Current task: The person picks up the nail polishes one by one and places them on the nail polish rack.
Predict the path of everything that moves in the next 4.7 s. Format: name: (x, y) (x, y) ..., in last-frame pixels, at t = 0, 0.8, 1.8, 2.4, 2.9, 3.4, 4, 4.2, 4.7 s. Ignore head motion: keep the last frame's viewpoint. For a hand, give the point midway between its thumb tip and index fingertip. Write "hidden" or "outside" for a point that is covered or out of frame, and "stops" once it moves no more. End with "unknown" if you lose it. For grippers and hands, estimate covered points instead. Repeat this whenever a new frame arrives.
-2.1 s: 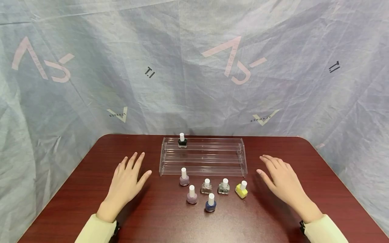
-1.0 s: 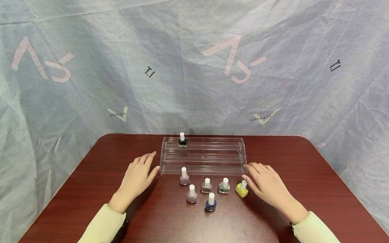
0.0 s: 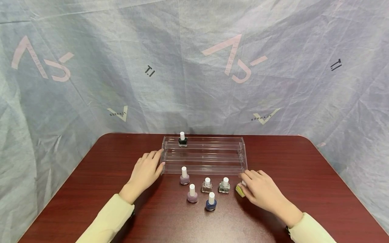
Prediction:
yellow nail polish bottle: (241, 190) (241, 189) (242, 189) (241, 183) (241, 175) (238, 169) (234, 161) (232, 159) (226, 155)
right hand: (241, 182) (243, 187) (244, 187) (244, 181) (245, 172) (242, 167) (236, 158) (233, 156) (228, 152)

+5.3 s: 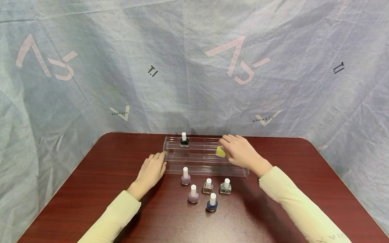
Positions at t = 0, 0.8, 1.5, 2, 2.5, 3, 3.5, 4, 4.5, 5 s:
yellow nail polish bottle: (222, 151) (215, 144) (211, 138) (208, 137) (207, 140) stops
right hand: (222, 148) (216, 141) (212, 135) (208, 134) (207, 136) (206, 138) (205, 138) (206, 136) (210, 136) (212, 137)

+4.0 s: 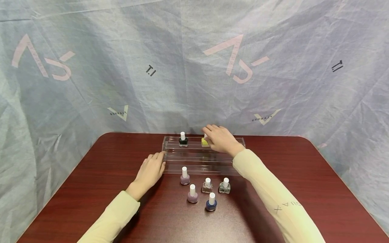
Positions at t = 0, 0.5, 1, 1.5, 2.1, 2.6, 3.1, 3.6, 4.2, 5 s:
right hand: (205, 135) (209, 135) (211, 137) (214, 144) (217, 154) (220, 163) (221, 171) (223, 180) (224, 184) (225, 184)

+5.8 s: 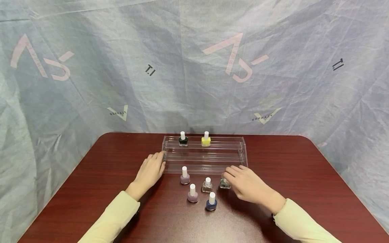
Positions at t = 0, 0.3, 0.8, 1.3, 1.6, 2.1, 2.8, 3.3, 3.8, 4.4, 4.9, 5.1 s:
green-silver glitter nail polish bottle: (226, 182) (226, 179) (228, 173) (229, 167) (229, 164) (228, 158) (228, 151) (228, 146) (229, 142) (228, 138) stops
right hand: (228, 179) (229, 176) (230, 169) (232, 165) (231, 161) (231, 155) (231, 148) (231, 143) (231, 138) stops

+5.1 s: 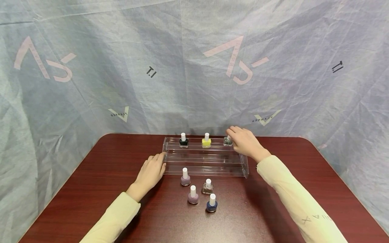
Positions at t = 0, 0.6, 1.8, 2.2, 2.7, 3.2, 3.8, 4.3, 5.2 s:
right hand: (231, 137) (230, 138) (230, 137) (229, 136) (230, 136) (230, 143) (225, 152) (223, 160) (215, 174)

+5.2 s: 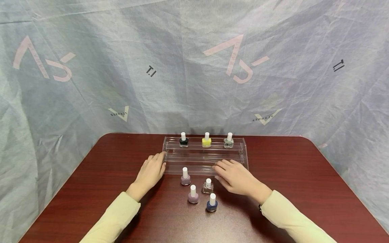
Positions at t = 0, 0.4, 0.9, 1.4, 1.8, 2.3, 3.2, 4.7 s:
pink-bronze glitter nail polish bottle: (208, 187) (208, 187) (208, 187) (208, 187) (207, 187) (207, 187) (208, 182) (202, 159)
right hand: (215, 173) (212, 178) (207, 183) (207, 185) (209, 185) (211, 184) (211, 178) (205, 156)

